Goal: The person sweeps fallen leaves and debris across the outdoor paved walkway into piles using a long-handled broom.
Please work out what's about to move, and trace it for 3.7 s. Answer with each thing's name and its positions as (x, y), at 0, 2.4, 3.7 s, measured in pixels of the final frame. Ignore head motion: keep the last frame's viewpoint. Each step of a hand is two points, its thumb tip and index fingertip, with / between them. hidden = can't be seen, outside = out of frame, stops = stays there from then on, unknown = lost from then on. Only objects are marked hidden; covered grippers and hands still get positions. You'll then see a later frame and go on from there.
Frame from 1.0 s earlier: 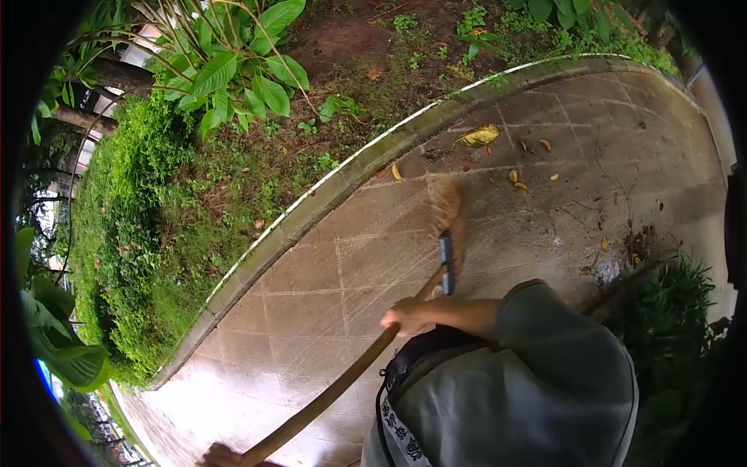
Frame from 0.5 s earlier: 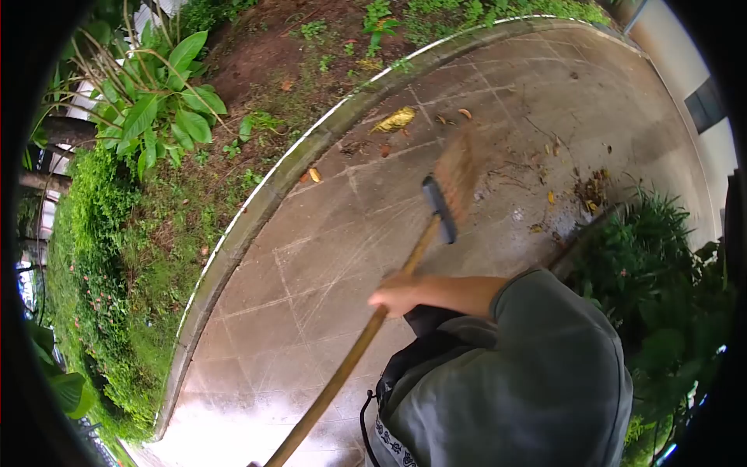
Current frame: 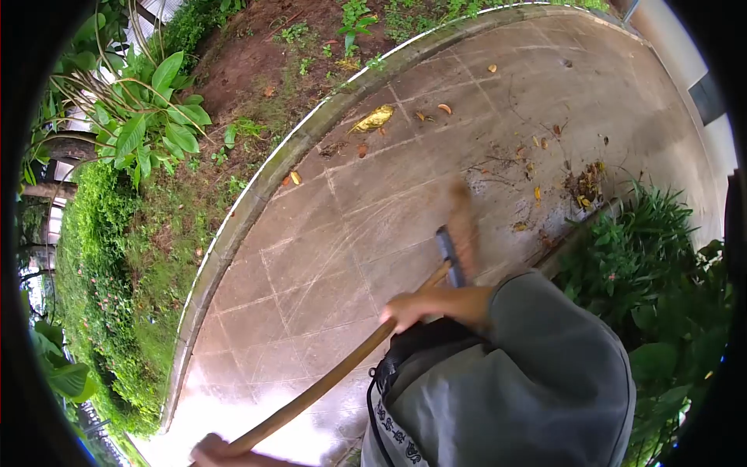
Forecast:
long wooden-handled broom: (378, 335) (473, 102) (457, 43)
left hand: (199, 448)/(213, 448) (331, 46)/(354, 70) outside/(529, 7)
right hand: (403, 329)/(394, 326) (479, 143)/(475, 139) (447, 85)/(447, 80)

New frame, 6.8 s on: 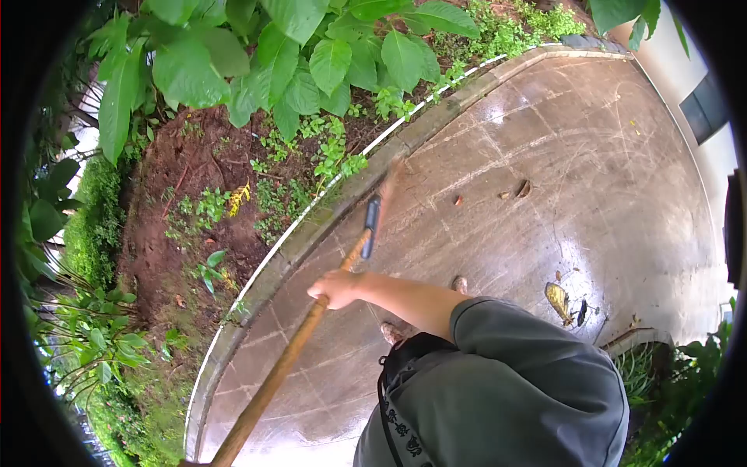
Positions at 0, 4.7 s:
long wooden-handled broom: (314, 315) (666, 221)
left hand: outside (705, 107)/(700, 111)
right hand: (324, 304)/(324, 300) (655, 227)/(650, 227)

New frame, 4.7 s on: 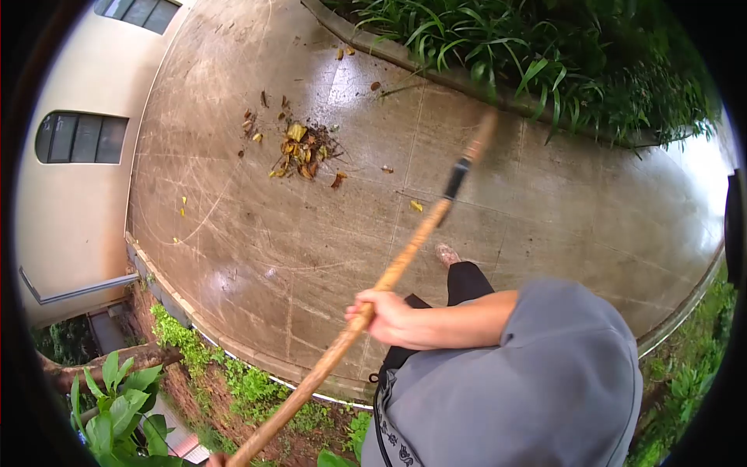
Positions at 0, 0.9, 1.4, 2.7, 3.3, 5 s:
long wooden-handled broom: (354, 329) (212, 301) (220, 290) (264, 103) (201, 66) (258, 55)
pile of fallen leaves and twigs: (303, 149) (223, 194) (262, 131) stops
large yellow leaf: (296, 132) (226, 180) (282, 108) stops
left hand: outside (159, 421)/(171, 425) (130, 369)/(137, 376) (185, 70)/(185, 79) (125, 99)/(130, 104) outside
right hand: (356, 296)/(361, 296) (232, 268)/(234, 266) (267, 249)/(272, 246) (363, 108)/(365, 109) (221, 76)/(224, 78) (291, 70)/(291, 79)

